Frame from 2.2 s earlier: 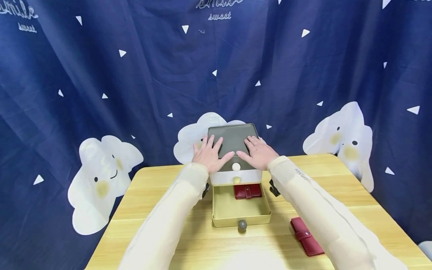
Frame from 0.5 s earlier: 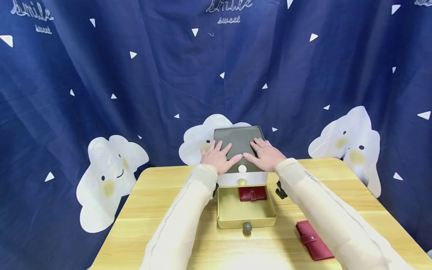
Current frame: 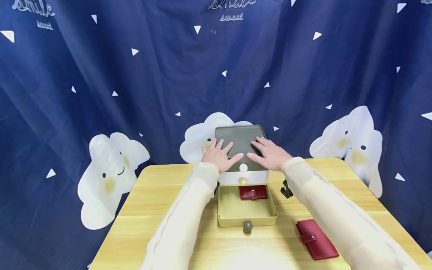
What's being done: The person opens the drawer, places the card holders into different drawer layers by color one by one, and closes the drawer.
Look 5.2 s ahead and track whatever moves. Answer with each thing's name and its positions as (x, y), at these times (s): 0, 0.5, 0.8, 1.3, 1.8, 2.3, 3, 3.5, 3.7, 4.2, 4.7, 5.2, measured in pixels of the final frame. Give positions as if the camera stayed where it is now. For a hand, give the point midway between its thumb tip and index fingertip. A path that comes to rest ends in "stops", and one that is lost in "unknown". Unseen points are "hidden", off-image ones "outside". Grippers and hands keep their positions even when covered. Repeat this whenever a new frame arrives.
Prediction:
right hand: (249, 148) (251, 148) (255, 149) (270, 153) (286, 161) (300, 176) (313, 201) (317, 213) (316, 217) (314, 225) (312, 231) (312, 233)

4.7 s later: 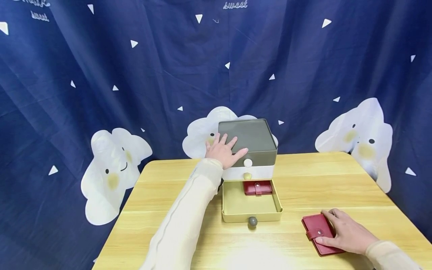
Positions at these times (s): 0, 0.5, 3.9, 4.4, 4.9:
red card holder: (323, 234) (322, 234) hidden hidden (323, 217)

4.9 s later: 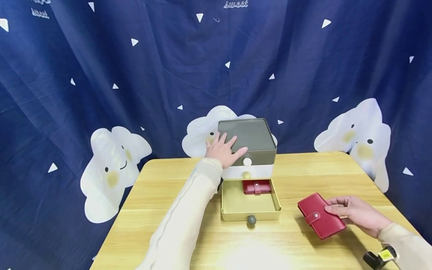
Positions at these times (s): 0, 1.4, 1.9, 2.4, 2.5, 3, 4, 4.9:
red card holder: (321, 216) (305, 201) (292, 194) (276, 189) (272, 188) (260, 190) (246, 203) (241, 204)
right hand: (325, 209) (307, 193) (292, 187) (275, 181) (272, 180) (258, 182) (240, 198) (235, 198)

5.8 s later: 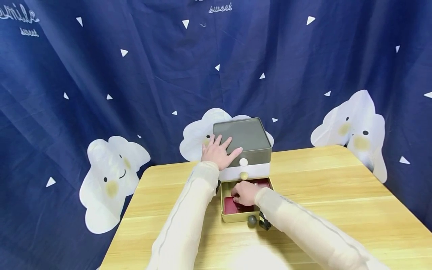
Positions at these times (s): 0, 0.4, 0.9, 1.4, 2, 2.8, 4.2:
red card holder: (239, 205) (237, 206) (230, 201) stops
right hand: (233, 200) (232, 197) (229, 193) (240, 193) (249, 205) (252, 224) (248, 220)

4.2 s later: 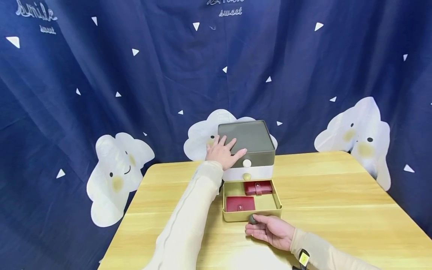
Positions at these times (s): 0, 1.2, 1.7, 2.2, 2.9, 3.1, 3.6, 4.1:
yellow drawer with gray knob: (252, 202) (246, 195) (246, 192) (247, 188) stops
right hand: (250, 220) (244, 206) (244, 200) (244, 193) (244, 190) stops

